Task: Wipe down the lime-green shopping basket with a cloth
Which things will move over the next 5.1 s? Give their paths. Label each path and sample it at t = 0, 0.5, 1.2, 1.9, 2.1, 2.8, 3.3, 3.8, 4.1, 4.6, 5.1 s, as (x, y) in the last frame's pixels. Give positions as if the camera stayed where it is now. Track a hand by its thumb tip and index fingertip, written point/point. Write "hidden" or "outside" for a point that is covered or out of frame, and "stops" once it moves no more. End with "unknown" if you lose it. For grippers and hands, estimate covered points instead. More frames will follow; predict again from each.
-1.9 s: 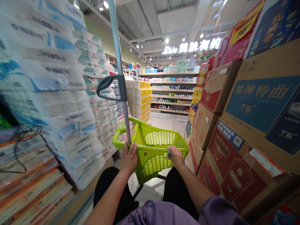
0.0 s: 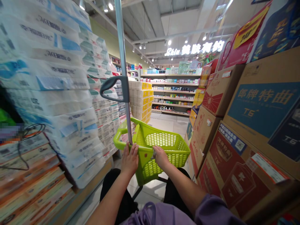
small grayish-white cloth: (154, 153) (151, 151) (160, 154) (143, 153) (145, 153) (158, 155) (171, 155) (166, 155) (163, 154) (167, 153) (167, 154)
right hand: (157, 156)/(152, 147) (153, 153)/(148, 145) (164, 157)/(159, 149) (144, 152)/(141, 146) (148, 153)/(143, 147) (162, 155)/(156, 149) (173, 154)/(168, 150) (147, 153)/(143, 147) (164, 154)/(161, 150) (168, 154)/(165, 150) (168, 155)/(165, 150)

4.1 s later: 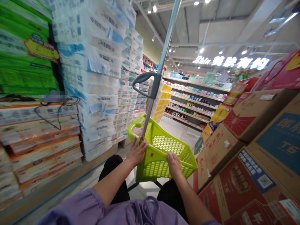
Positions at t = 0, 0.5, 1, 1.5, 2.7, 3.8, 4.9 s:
right hand: (169, 158)/(167, 153) (172, 159)/(171, 154) (172, 160)/(171, 154) (153, 146)/(151, 140) (181, 166)/(175, 155) (163, 155)/(159, 146) (159, 155)/(156, 144)

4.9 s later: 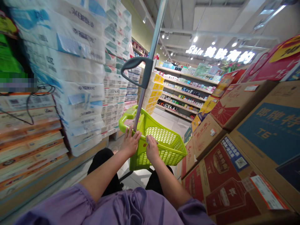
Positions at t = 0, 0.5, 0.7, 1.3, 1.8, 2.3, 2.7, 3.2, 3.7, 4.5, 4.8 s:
lime-green shopping basket cart: (151, 141) (152, 141) (152, 141) (150, 141) (151, 141) (150, 141) (149, 141) (149, 140) (152, 136) (154, 133) (152, 131)
small grayish-white cloth: hidden hidden hidden hidden hidden (148, 132) (148, 140) (146, 138) (148, 137) (152, 135) (159, 145)
left hand: (138, 143)/(142, 134) (137, 143)/(142, 134) (138, 143)/(142, 134) (136, 143)/(141, 134) (136, 143)/(140, 134) (148, 144)/(151, 135) (146, 141)/(146, 138) (144, 137)/(146, 135) (152, 141)/(155, 138) (149, 136)/(152, 133) (155, 145)/(159, 141)
right hand: (150, 147)/(147, 137) (170, 154)/(165, 145) (169, 153)/(164, 145) (163, 152)/(157, 142) (161, 150)/(158, 142) (145, 137)/(146, 129) (160, 148)/(158, 144) (162, 148)/(163, 150) (165, 147)/(166, 150) (170, 147)/(169, 153) (163, 151)/(162, 149)

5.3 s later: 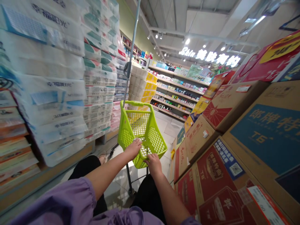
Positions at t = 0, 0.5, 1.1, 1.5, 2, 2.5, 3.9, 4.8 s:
small grayish-white cloth: hidden hidden (128, 155) (133, 158) (135, 157) (133, 153) (136, 154) (137, 155)
left hand: (137, 150)/(142, 147) (128, 151)/(135, 147) (125, 153)/(129, 150) (131, 155)/(134, 153) (132, 156)/(136, 151) (124, 156)/(131, 149) (132, 160)/(136, 150) (130, 155)/(131, 149)
right hand: (145, 159)/(146, 159) (150, 158)/(152, 159) (144, 158)/(144, 159) (141, 158)/(139, 158) (137, 160)/(134, 153) (140, 162)/(136, 152) (135, 164)/(135, 150) (136, 159)/(135, 152)

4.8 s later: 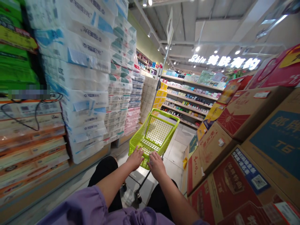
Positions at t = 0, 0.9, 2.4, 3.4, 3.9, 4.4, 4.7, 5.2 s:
lime-green shopping basket cart: (152, 139) (153, 143) (160, 147) (156, 148) (154, 149) (150, 151) stops
small grayish-white cloth: (150, 159) (148, 156) (140, 152) (155, 149) (159, 148) (163, 151) (165, 157) (148, 156)
left hand: (144, 158)/(144, 152) (136, 152)/(137, 150) (134, 157)/(136, 149) (140, 156)/(140, 146) (144, 153)/(143, 143) (157, 154)/(161, 148) (166, 164)/(168, 151) (145, 155)/(150, 151)
right hand: (150, 162)/(148, 155) (150, 154)/(147, 150) (140, 154)/(141, 151) (161, 152)/(156, 147) (164, 152)/(163, 143) (173, 151)/(172, 146) (173, 153)/(172, 150) (173, 156)/(172, 150)

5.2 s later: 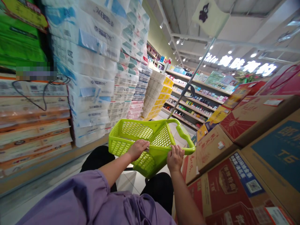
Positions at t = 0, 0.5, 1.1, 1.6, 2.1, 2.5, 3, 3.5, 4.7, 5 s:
small grayish-white cloth: (147, 148) (148, 148) (126, 142) (132, 143) (144, 146) (128, 139) (146, 144) (151, 144) (131, 139) (138, 142)
left hand: (143, 148)/(149, 144) (146, 149)/(150, 144) (124, 142)/(129, 137) (129, 144)/(134, 140) (144, 149)/(150, 143) (123, 142)/(128, 137) (145, 150)/(153, 144) (149, 151)/(156, 148) (134, 146)/(138, 144) (137, 148)/(143, 147)
right hand: (171, 151)/(171, 145) (163, 150)/(163, 147) (163, 150)/(163, 146) (163, 150)/(164, 146) (160, 150)/(161, 145) (161, 150)/(161, 145) (160, 150)/(160, 144) (163, 149)/(160, 143) stops

